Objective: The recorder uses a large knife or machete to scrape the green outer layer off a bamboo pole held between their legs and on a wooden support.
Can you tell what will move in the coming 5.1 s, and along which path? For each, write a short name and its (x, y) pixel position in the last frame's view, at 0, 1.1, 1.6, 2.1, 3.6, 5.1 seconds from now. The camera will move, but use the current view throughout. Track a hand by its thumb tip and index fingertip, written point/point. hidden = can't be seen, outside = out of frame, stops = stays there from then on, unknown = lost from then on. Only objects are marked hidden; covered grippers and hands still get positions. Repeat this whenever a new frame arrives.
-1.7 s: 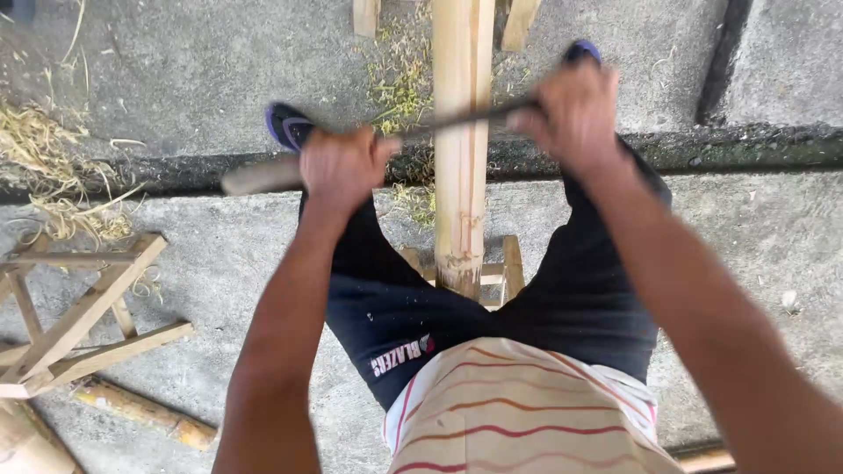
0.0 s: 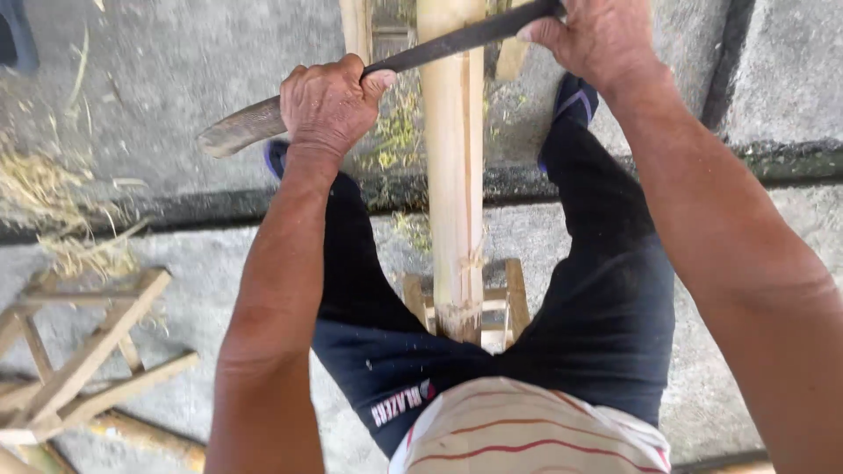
machete with wooden handle: (395, 63) (387, 78) (400, 284) (379, 87) (398, 269) (396, 264)
left hand: (400, 75)/(360, 90) (378, 98)/(348, 117) (389, 285)/(359, 298) (374, 94)/(338, 117) (392, 264)/(357, 271) (386, 266)/(351, 269)

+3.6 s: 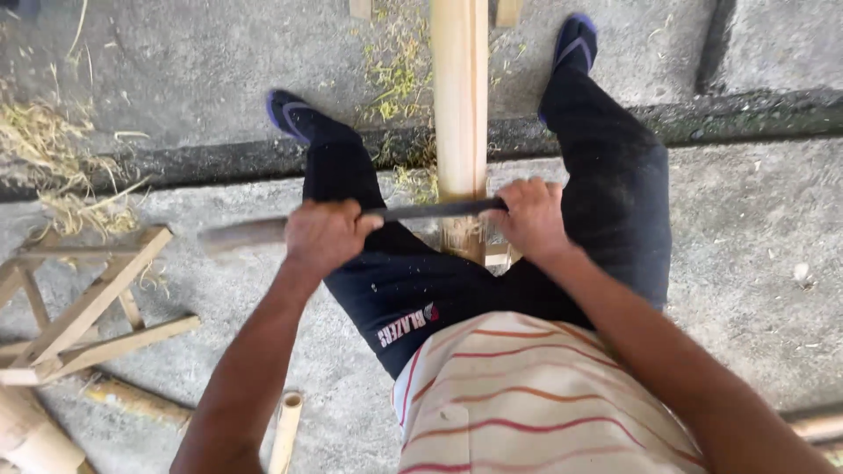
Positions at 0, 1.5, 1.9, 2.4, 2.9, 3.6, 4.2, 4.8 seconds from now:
machete with wooden handle: (389, 215) (387, 210) (388, 184) (385, 203) (380, 205) (385, 209) (413, 148) outside
left hand: (382, 208)/(348, 218) (377, 212)/(342, 217) (369, 206)/(339, 209) (372, 206)/(342, 206) (367, 204)/(340, 206) (378, 212)/(352, 217) (395, 159)/(367, 174) outside
right hand: (486, 212)/(503, 190) (492, 217)/(506, 196) (487, 193)/(504, 180) (487, 213)/(504, 193) (492, 205)/(508, 191) (497, 208)/(506, 190) (505, 125)/(524, 95) outside

